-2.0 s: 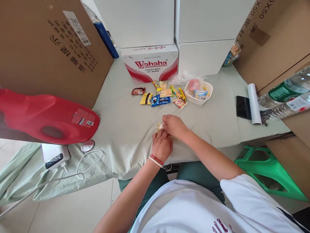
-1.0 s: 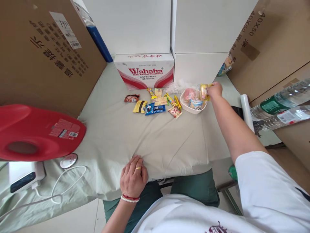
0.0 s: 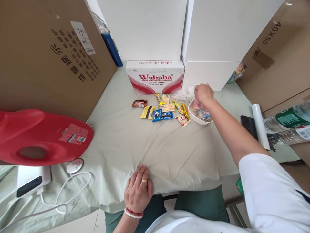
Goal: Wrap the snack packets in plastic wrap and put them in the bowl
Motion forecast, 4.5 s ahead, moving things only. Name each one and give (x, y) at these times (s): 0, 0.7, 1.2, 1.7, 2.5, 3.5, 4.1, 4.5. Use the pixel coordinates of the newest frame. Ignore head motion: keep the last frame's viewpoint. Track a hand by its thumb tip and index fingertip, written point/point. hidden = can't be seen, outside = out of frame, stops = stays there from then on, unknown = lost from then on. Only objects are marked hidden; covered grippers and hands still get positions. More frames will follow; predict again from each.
clear plastic wrap sheet: hidden (193, 95) (193, 160) (177, 167) (188, 185) outside (171, 209) hidden
left hand: (147, 177)/(151, 170) (147, 177)/(150, 173) (184, 162)/(173, 148) (163, 153)/(161, 155) (172, 168)/(164, 157) (157, 170)/(154, 161) (144, 141)/(143, 147) (153, 164)/(151, 159)

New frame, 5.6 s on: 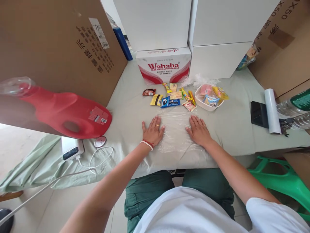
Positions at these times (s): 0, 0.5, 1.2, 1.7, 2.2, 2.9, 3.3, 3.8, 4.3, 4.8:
red-brown snack packet: (149, 93) (149, 93) (149, 93) (149, 93) (147, 92) (164, 117) (174, 132) stops
blue snack packet: (165, 102) (165, 102) (165, 102) (165, 102) (165, 102) (165, 102) (165, 102) (165, 102) (169, 100) (182, 101)
left hand: (163, 127)/(163, 118) (165, 126)/(164, 117) (165, 132)/(161, 121) (166, 133)/(161, 121) (166, 134)/(161, 121) (165, 132)/(161, 121) stops
right hand: (186, 128)/(187, 118) (190, 129)/(189, 121) (192, 107)/(193, 107) (166, 109)/(163, 103) (150, 94)/(150, 89) (172, 118)/(162, 114) (177, 135)/(170, 129) (175, 139)/(170, 134) (173, 102)/(168, 96) (185, 100)/(182, 100)

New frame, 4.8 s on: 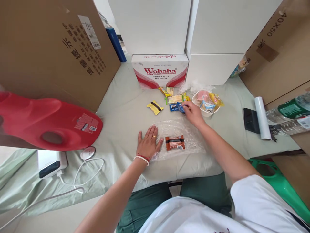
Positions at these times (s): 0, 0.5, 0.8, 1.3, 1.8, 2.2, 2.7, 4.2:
clear plastic wrap sheet: (178, 138) (178, 138) (178, 138) (178, 138) (178, 138) (178, 138) (173, 147) (168, 145)
red-brown snack packet: (175, 143) (175, 143) (175, 143) (175, 143) (175, 143) (175, 143) (175, 143) (166, 143)
blue snack packet: (181, 108) (202, 124) (202, 124) (183, 132) (171, 143) (172, 144) (173, 143) (170, 144)
left hand: (161, 138)/(158, 127) (157, 136)/(155, 126) (158, 143)/(158, 132) (166, 167)/(158, 140) (167, 166)/(159, 141) (163, 164)/(158, 142) (157, 172)/(159, 156) (150, 143)/(150, 138)
right hand: (183, 106)/(180, 106) (208, 121)/(205, 122) (203, 128)/(203, 121) (187, 137)/(183, 126) (175, 147)/(168, 139) (176, 148)/(169, 138) (194, 159)/(188, 156) (173, 152)/(170, 150)

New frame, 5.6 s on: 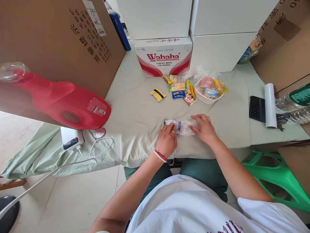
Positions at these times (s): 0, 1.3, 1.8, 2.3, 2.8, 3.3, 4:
clear plastic wrap sheet: (181, 127) (176, 112) (200, 85) stops
clear plastic wrap sheet: hidden (187, 73) (187, 73) (187, 73) (185, 69) (192, 91) (179, 130)
left hand: (173, 136)/(178, 126) (155, 143)/(157, 137) (155, 144)/(157, 137) (154, 143)/(157, 137) (154, 143)/(156, 137) (162, 127)/(165, 126) (174, 129)/(172, 127)
right hand: (189, 127)/(188, 122) (178, 111)/(177, 111) (201, 82)/(201, 81) (198, 69)/(197, 71) (186, 59)/(187, 61) (199, 90)/(201, 92) (197, 125)/(195, 125)

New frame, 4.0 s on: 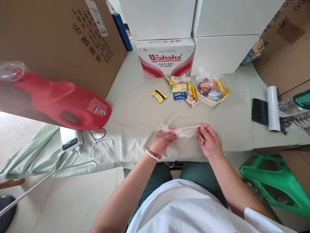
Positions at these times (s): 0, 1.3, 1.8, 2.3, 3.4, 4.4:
clear plastic wrap sheet: (181, 132) (171, 139) (173, 144) (173, 140) (170, 129) (172, 130)
left hand: (176, 131)/(174, 129) (160, 138)/(157, 136) (165, 131)/(162, 138) (163, 126)/(160, 129) (152, 121)/(155, 129) (151, 115)/(150, 119)
right hand: (200, 127)/(198, 127) (193, 139)/(193, 137) (177, 131)/(179, 131) (193, 123)/(191, 127) (187, 125)/(188, 127) (194, 122)/(194, 128)

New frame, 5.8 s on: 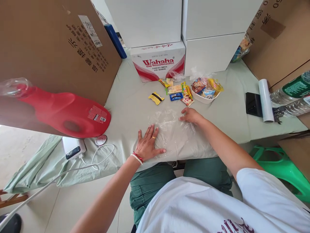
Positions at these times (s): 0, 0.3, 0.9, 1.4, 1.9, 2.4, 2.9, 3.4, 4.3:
clear plastic wrap sheet: (174, 133) (175, 130) (169, 132) (170, 122) (175, 127) (174, 128) (174, 128) (176, 129) (176, 133)
left hand: (166, 150)/(158, 128) (166, 149)/(157, 127) (162, 143)/(155, 125) (155, 129)/(152, 120) (163, 147)/(157, 126) unknown
right hand: (179, 119)/(183, 114) (190, 116)/(195, 117) (191, 140)/(188, 130) (175, 139)/(170, 136) (191, 116)/(189, 115) (178, 114)/(184, 111) (182, 111)/(190, 109) (186, 108)/(192, 108) (192, 125)/(197, 121)

